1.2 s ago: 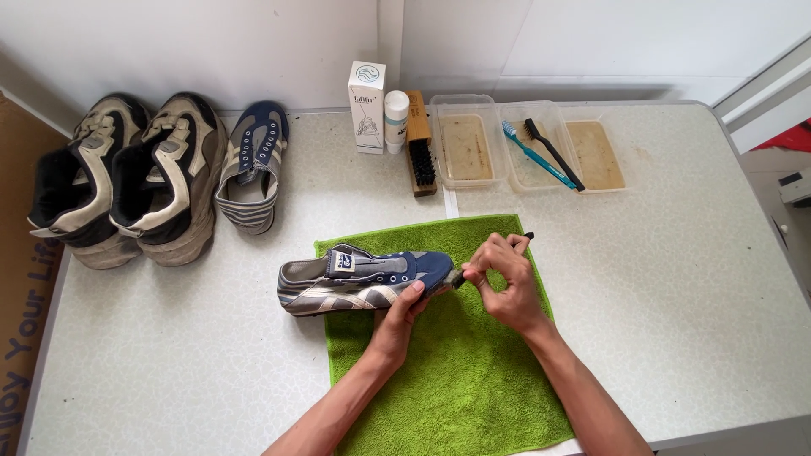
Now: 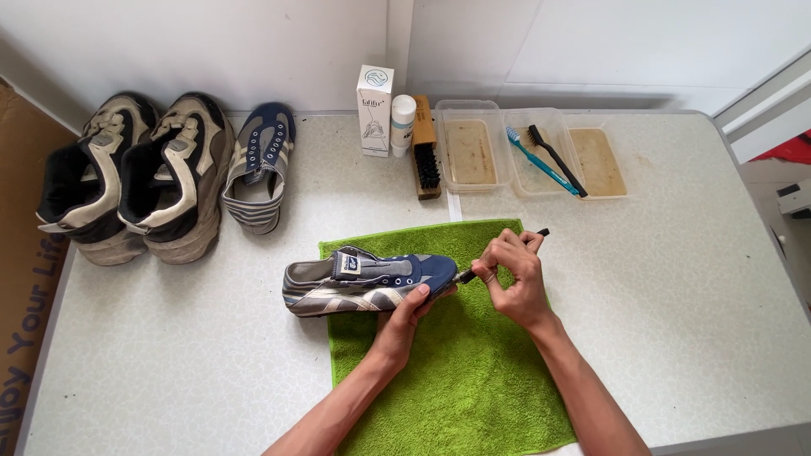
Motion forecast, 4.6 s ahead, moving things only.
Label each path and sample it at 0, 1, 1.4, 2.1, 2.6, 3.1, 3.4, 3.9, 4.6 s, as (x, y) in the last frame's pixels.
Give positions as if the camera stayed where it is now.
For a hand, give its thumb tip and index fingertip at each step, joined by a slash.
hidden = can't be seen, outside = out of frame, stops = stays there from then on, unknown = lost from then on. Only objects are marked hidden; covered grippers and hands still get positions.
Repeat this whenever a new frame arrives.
black toothbrush with pale bristles: (502, 256) (500, 268) (501, 276) (500, 283) (495, 289) (502, 264) stops
left hand: (430, 283)/(437, 273) (430, 287)/(429, 274) (434, 286)/(430, 273) (435, 282)/(431, 272) (434, 286)/(430, 273) (430, 285)/(426, 274) (426, 289)/(425, 281) (420, 291)/(428, 290) (418, 298)/(427, 289)
right hand: (470, 262)/(490, 279) (457, 279)/(476, 295) (453, 284)/(462, 291) (455, 288)/(460, 303) (449, 295)/(451, 310) (467, 272)/(479, 285) (466, 274)/(477, 286) (466, 285)/(480, 293) (470, 288)/(476, 292)

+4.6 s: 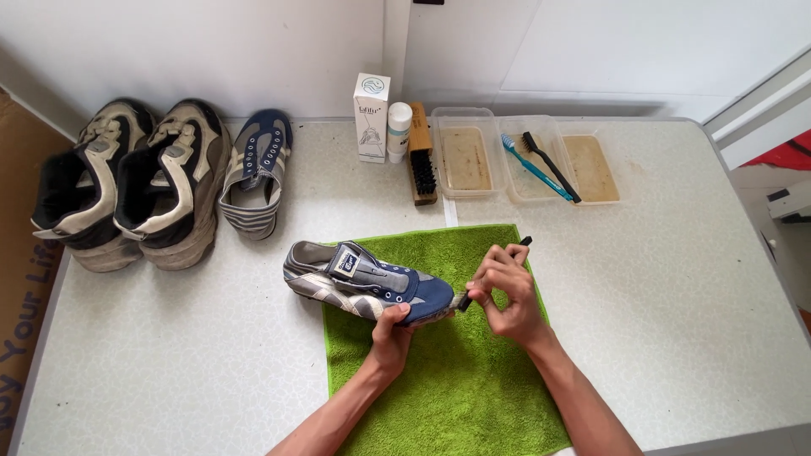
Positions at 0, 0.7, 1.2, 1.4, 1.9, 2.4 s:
right hand: (466, 292)/(472, 296) (458, 296)/(476, 308) (455, 306)/(472, 315) (458, 298)/(471, 305) (463, 293)/(469, 296) (463, 293)/(470, 297)

